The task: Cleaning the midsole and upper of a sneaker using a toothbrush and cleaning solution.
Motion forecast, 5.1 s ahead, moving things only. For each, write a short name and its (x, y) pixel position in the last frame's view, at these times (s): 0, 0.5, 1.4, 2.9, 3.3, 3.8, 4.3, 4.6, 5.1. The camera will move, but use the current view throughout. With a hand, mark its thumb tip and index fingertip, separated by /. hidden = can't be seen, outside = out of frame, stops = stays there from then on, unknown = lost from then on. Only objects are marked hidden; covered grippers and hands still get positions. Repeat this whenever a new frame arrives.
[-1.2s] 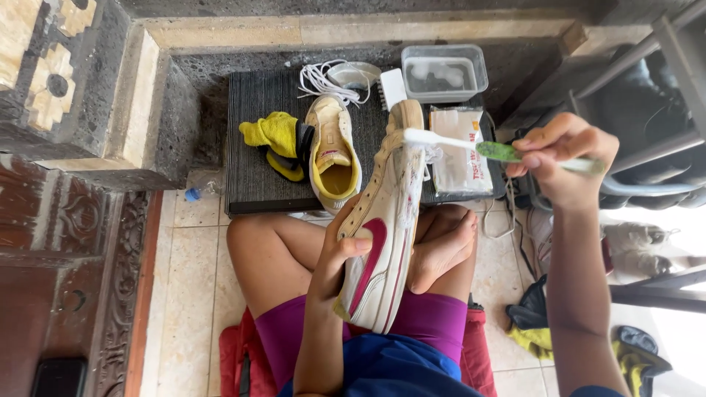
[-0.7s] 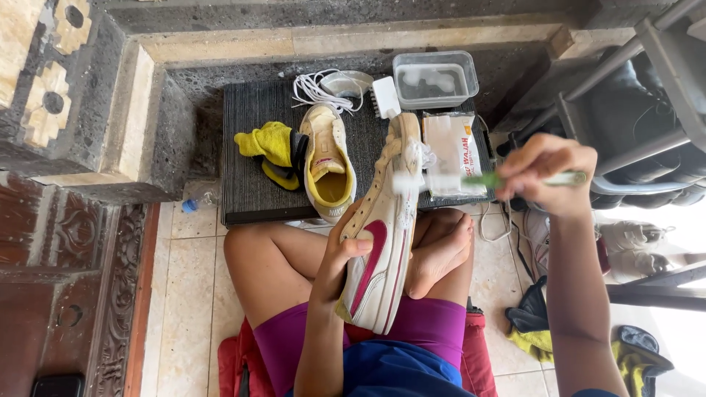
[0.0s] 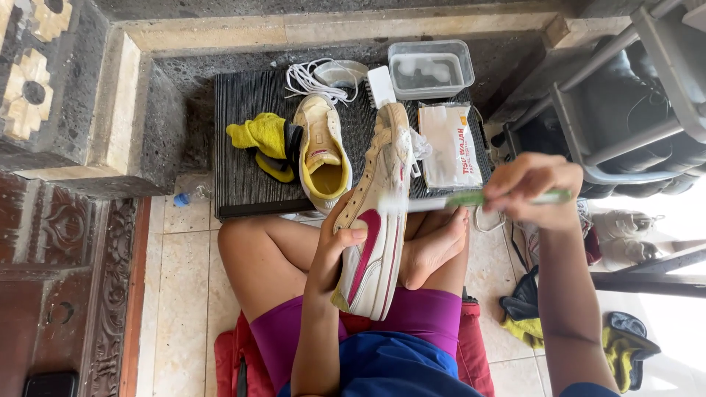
green and white toothbrush: (474, 198) (481, 197) (486, 156) (445, 181) (461, 160) (475, 187) (487, 167) (487, 183) (481, 200)
left hand: (361, 232)/(366, 186) (363, 242)/(377, 194) (369, 241)/(369, 188) (362, 210)/(408, 212) (353, 214)/(395, 200) (360, 248)/(374, 199) (359, 246)/(368, 197) stops
right hand: (502, 206)/(525, 209) (516, 200)/(535, 200) (515, 160)/(534, 174) (470, 189)/(485, 196) (492, 163)/(507, 176) (504, 193)/(523, 190) (523, 178)/(543, 179) (515, 185)/(538, 190) (518, 214)/(531, 208)

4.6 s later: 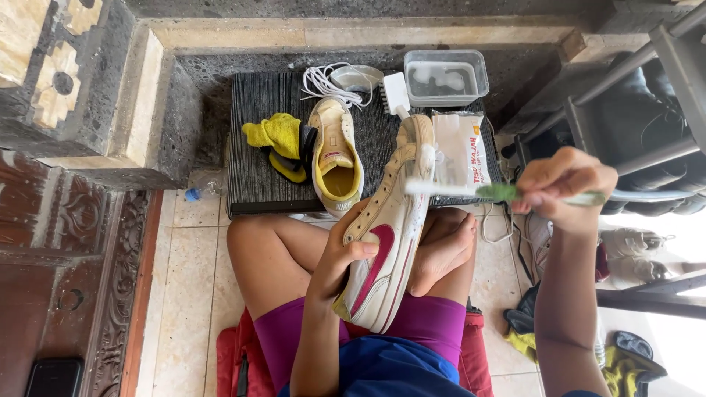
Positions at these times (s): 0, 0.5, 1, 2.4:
green and white toothbrush: (502, 193) (495, 210) (508, 202) (485, 215)
right hand: (530, 197)/(553, 202) (533, 226)/(546, 220) (531, 216)/(555, 217) (508, 221)/(527, 215)

